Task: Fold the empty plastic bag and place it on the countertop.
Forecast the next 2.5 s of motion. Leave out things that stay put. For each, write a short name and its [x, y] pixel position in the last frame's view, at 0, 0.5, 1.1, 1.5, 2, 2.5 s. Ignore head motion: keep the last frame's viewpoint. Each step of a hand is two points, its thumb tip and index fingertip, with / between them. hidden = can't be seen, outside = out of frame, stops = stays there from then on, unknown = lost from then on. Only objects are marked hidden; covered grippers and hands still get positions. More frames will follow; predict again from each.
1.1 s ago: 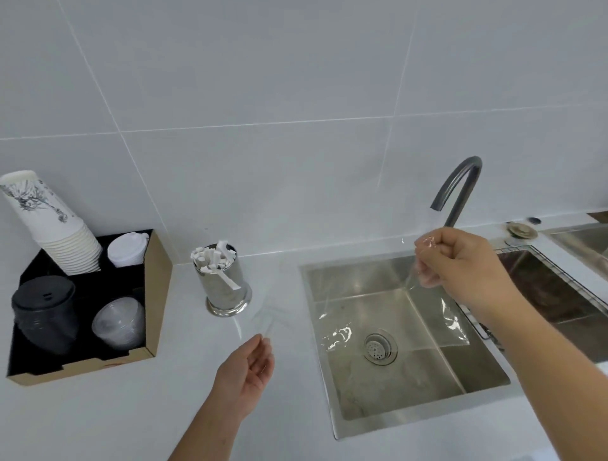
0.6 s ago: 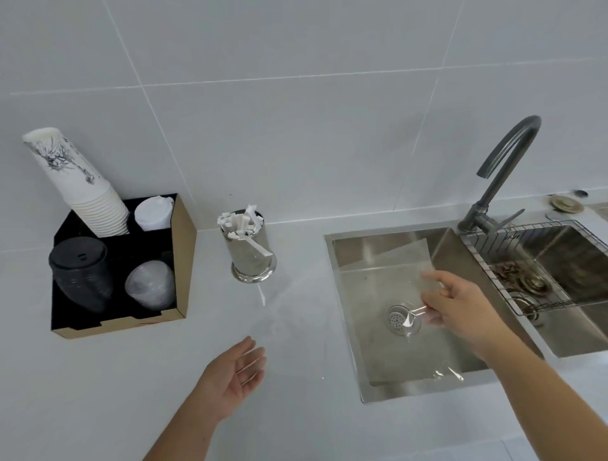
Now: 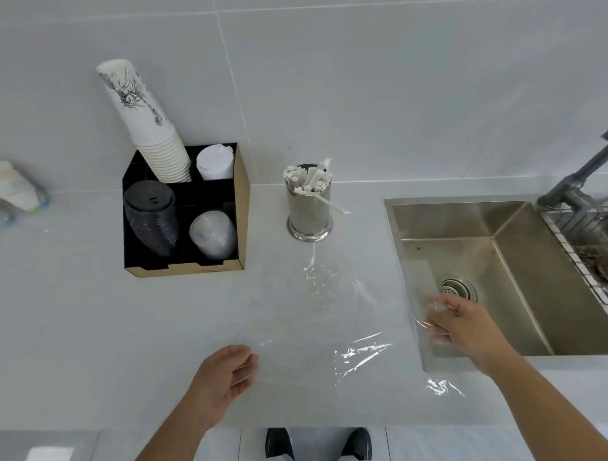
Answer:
clear plastic bag: [344, 331] [281, 346] [211, 352] [215, 346] [219, 348] [199, 350]
left hand: [250, 351]/[251, 354] [206, 380]/[202, 371] [129, 388]/[116, 375] [210, 334]/[210, 305] [236, 335]/[237, 306] [179, 345]/[179, 316]
right hand: [430, 317]/[425, 304] [365, 331]/[361, 324] [290, 335]/[295, 327] [278, 359]/[285, 337] [288, 408]/[293, 385] [252, 371]/[258, 338]

